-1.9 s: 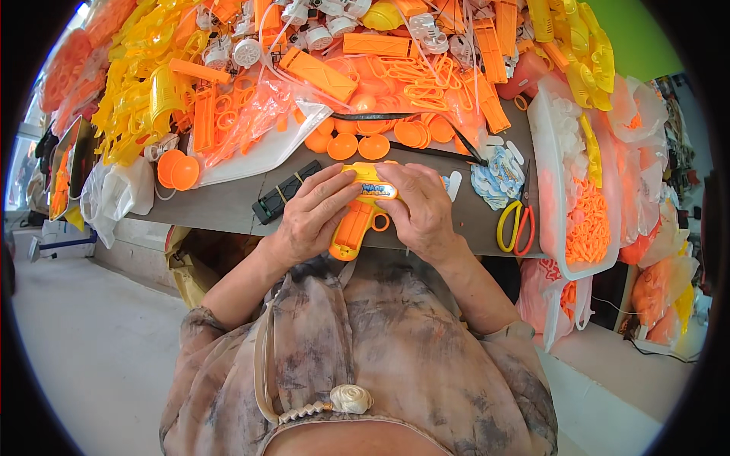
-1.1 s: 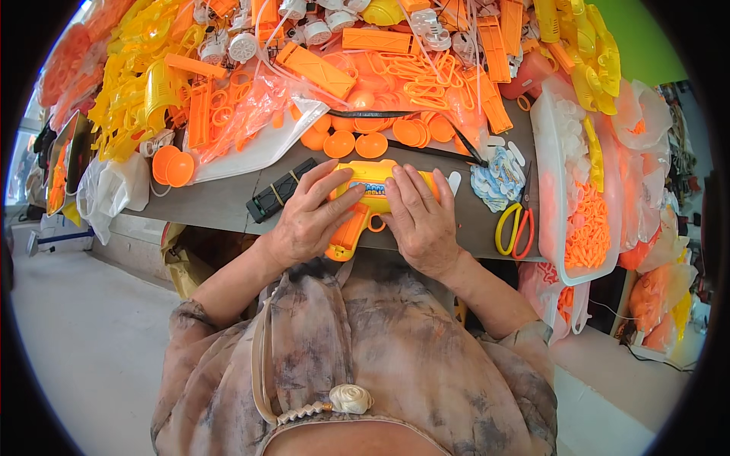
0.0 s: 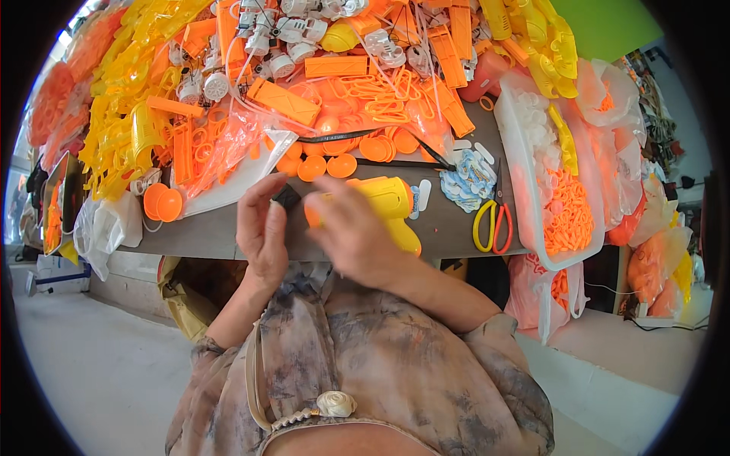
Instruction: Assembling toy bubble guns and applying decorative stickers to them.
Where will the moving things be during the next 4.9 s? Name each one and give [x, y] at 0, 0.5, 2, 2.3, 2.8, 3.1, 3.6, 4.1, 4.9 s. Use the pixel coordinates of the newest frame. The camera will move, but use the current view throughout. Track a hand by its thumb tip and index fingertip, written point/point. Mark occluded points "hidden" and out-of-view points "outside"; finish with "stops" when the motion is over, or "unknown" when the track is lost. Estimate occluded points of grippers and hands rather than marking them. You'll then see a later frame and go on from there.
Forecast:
yellow and orange toy bubble gun: [382, 205] [368, 208] [357, 215] [353, 213] [354, 214] [357, 211] [355, 205] [353, 208] [366, 220]
left hand: [279, 205]/[278, 181] [345, 231]/[354, 193] [344, 229]/[342, 195] [345, 229]/[343, 193] [345, 234]/[353, 209] [344, 236]/[353, 210] [333, 227]/[329, 185] [331, 231]/[320, 182] [392, 207]/[385, 191]
right hand: [328, 215]/[317, 191] [393, 103]/[391, 97] [368, 193]/[366, 181] [376, 200]/[367, 194] [379, 208]/[370, 203] [377, 212]/[377, 204] [437, 205]/[438, 192] [412, 206]/[421, 184] [406, 200]/[409, 161]

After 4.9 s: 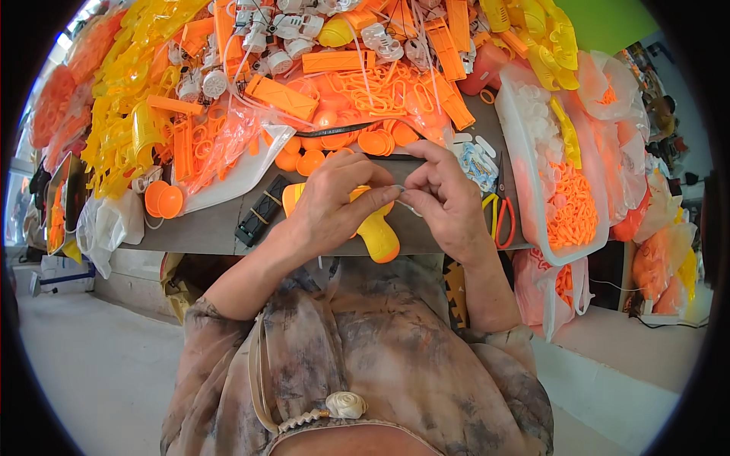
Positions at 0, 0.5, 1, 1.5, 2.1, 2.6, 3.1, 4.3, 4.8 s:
yellow and orange toy bubble gun: [363, 217] [363, 217] [352, 200] [352, 202] [354, 201] [355, 201] [355, 201] [356, 212] [317, 264]
blue oval logo sticker: [400, 192] [380, 182] [399, 194] [360, 197] [360, 197] [358, 195] [358, 196] [357, 230] [320, 288]
left hand: [390, 199]/[383, 183] [360, 176]/[354, 183] [329, 224]/[340, 202] [329, 226]/[342, 204] [327, 228]/[347, 204] [325, 228]/[348, 205] [327, 228]/[348, 204] [354, 252]/[336, 178] [320, 298]/[315, 244]
right hand: [405, 192]/[407, 152] [394, 198]/[405, 180] [410, 199]/[414, 173] [377, 203]/[376, 171] [376, 206]/[378, 173] [376, 202]/[376, 180] [381, 196]/[375, 186] [380, 230]/[381, 173] [330, 287]/[316, 234]

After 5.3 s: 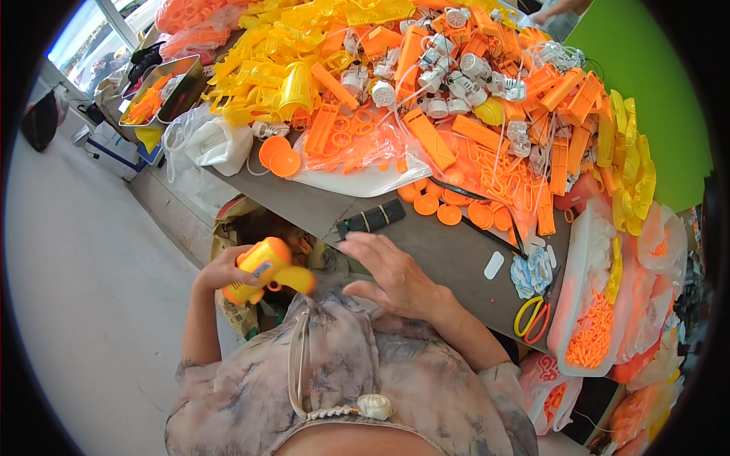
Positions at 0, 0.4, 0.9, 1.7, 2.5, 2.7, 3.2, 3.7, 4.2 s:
yellow gun shell half: hidden hidden hidden hidden outside outside [448, 246] [437, 246] [453, 242]
left hand: [265, 287]/[273, 258] [233, 176]/[236, 179] [378, 73]/[377, 61] [390, 2]/outside outside outside [399, 246]/[404, 227] [410, 272]/[427, 254] [418, 277]/[436, 235]
right hand: [349, 287]/[349, 243] [424, 288]/[428, 263] [496, 284]/[498, 276] [486, 287]/[494, 277] [476, 282]/[482, 274] [475, 274]/[483, 261] [471, 260]/[487, 239] [458, 239]/[461, 223] [577, 238]/[580, 233]

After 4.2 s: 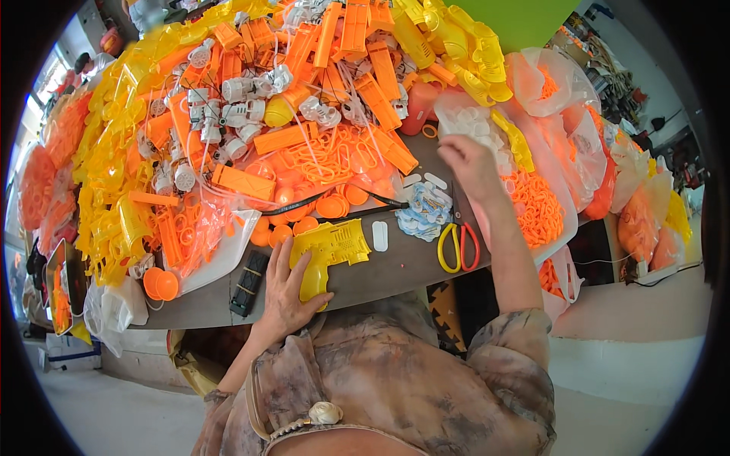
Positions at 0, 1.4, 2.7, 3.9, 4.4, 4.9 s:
left hand: [327, 294]/[311, 253] [324, 290]/[306, 248] [283, 292]/[274, 278] [292, 291]/[282, 278] stops
right hand: [447, 152]/[448, 145] [436, 164]/[424, 155] unknown

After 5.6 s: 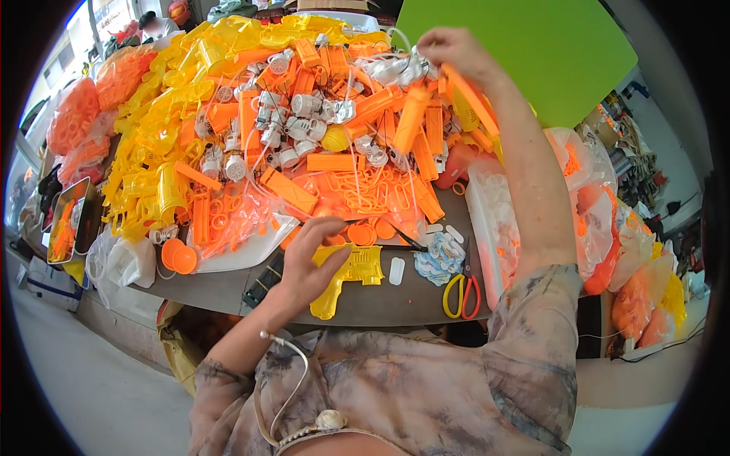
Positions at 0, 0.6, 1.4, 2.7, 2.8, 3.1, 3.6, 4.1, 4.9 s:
white motor pump unit with tube: [399, 70] [372, 146] [320, 186] [351, 231] [348, 234] [340, 248] [339, 242] [360, 244] [358, 245]
orange wired battery box: [470, 99] [435, 173] [421, 214] [365, 200] stops
left hand: [346, 250]/[341, 226] [389, 184]/[374, 152] [302, 194]/[325, 181] [350, 246]/[355, 229] [349, 251]/[355, 232] [342, 264]/[340, 244] [343, 259]/[340, 241] [358, 262]/[356, 238] [355, 261]/[350, 237]
right hand: [419, 52]/[416, 50] [379, 114]/[372, 110] [345, 190]/[340, 180] [357, 272]/[364, 270] [359, 272]/[366, 271] [362, 268]/[367, 273] [358, 271]/[365, 272] [360, 270]/[361, 259] [366, 288]/[362, 268]

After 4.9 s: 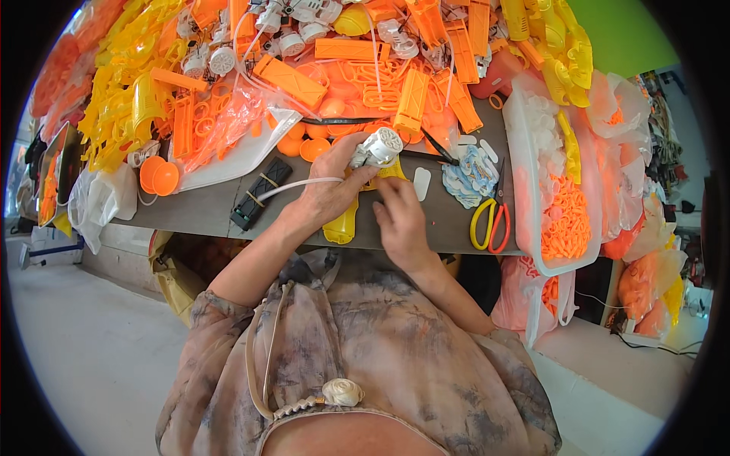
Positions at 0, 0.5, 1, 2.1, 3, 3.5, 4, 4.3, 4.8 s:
white motor pump unit with tube: [378, 149] [392, 155] [399, 163] [394, 162] [382, 164] stops
orange wired battery box: [412, 100] [412, 100] [412, 100] [314, 190] [319, 186] [318, 178] [329, 174] [334, 190] [333, 190]
left hand: [372, 170]/[368, 139] [377, 216]/[382, 175] [379, 144]/[410, 132] [314, 186]/[329, 158] [328, 193]/[330, 171] [327, 184]/[320, 163] [338, 177]/[326, 161] [338, 181]/[335, 161] [331, 182]/[334, 161]
right hand: [383, 204]/[381, 179] [399, 155]/[407, 133] [416, 162]/[414, 142] [416, 159]/[411, 144] [397, 163]/[397, 150] [391, 166]/[393, 151] stops

